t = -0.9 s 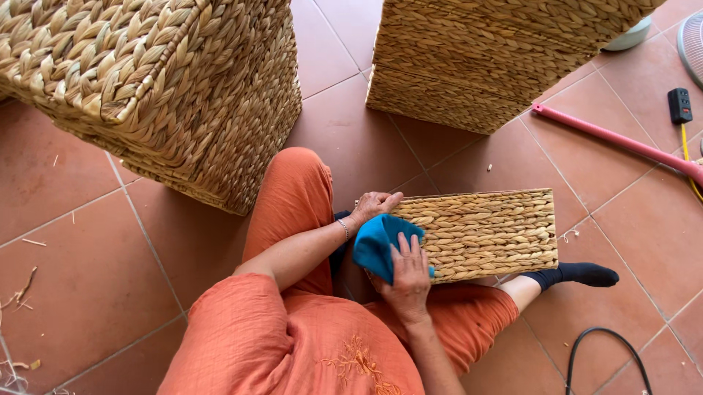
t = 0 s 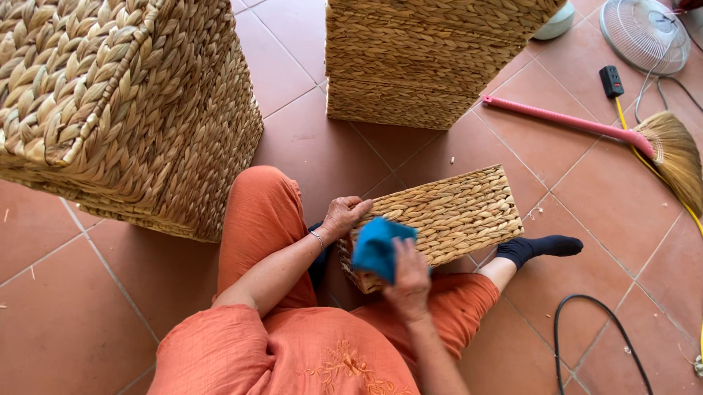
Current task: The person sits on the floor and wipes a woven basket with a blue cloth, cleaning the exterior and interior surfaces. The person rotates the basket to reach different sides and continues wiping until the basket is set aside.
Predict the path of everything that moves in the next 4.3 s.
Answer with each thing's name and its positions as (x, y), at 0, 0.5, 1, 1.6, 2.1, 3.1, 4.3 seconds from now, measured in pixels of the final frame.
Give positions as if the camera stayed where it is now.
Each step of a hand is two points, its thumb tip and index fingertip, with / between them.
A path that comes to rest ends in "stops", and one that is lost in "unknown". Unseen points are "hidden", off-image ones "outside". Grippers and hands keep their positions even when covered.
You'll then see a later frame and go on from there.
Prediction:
small rectangular woven basket: (434, 225) (424, 237) (407, 233) (413, 221) (398, 232) (429, 249) (469, 224)
blue cloth: (380, 248) (461, 214) (471, 212) (343, 260) (475, 214) (508, 288) (482, 236)
left hand: (369, 203)/(363, 209) (365, 210)/(360, 217) (343, 212)/(339, 223) (331, 193)/(331, 204) (334, 234)/(333, 219) (457, 226)/(447, 216) (433, 208)/(425, 216)
right hand: (400, 266)/(406, 240) (438, 226)/(474, 219) (468, 231)/(490, 219) (369, 276)/(365, 257) (463, 216)/(498, 212) (473, 295)/(490, 296) (473, 255)/(511, 249)

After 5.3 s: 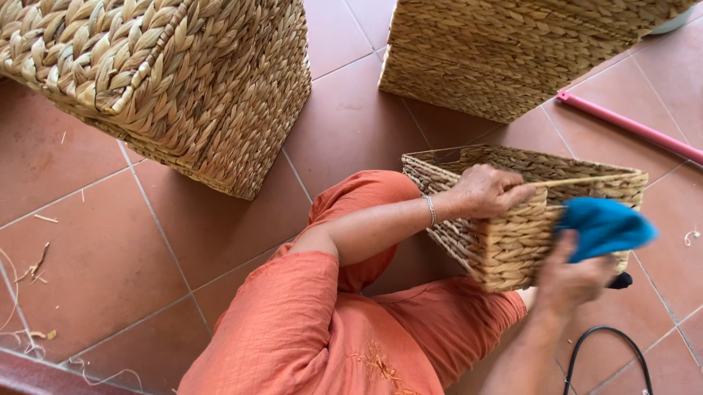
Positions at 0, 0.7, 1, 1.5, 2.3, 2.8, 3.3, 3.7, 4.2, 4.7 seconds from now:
small rectangular woven basket: (522, 214) (527, 210) (528, 212) (530, 208) (531, 207) (525, 215) (517, 207) (503, 205) (509, 210) (484, 228)
blue cloth: (604, 227) (603, 217) (576, 217) (524, 228) (492, 224) (656, 219) (613, 208) (517, 209) (614, 218) (635, 299)
left hand: (531, 193)/(520, 193) (532, 184)/(525, 190) (527, 186)/(521, 189) (529, 177)/(522, 181) (530, 179)/(522, 182) (532, 193)/(527, 193) (509, 177)/(506, 181) (482, 156)/(466, 167) (475, 166)/(460, 174) (423, 231)/(416, 201)
right hand: (563, 239)/(598, 247) (563, 234)/(599, 234) (547, 237)/(591, 237) (497, 245)/(532, 236) (478, 248)/(520, 239) (607, 229)/(643, 227) (575, 226)/(606, 223) (487, 235)/(531, 233) (595, 215)/(622, 222) (623, 285)/(635, 295)

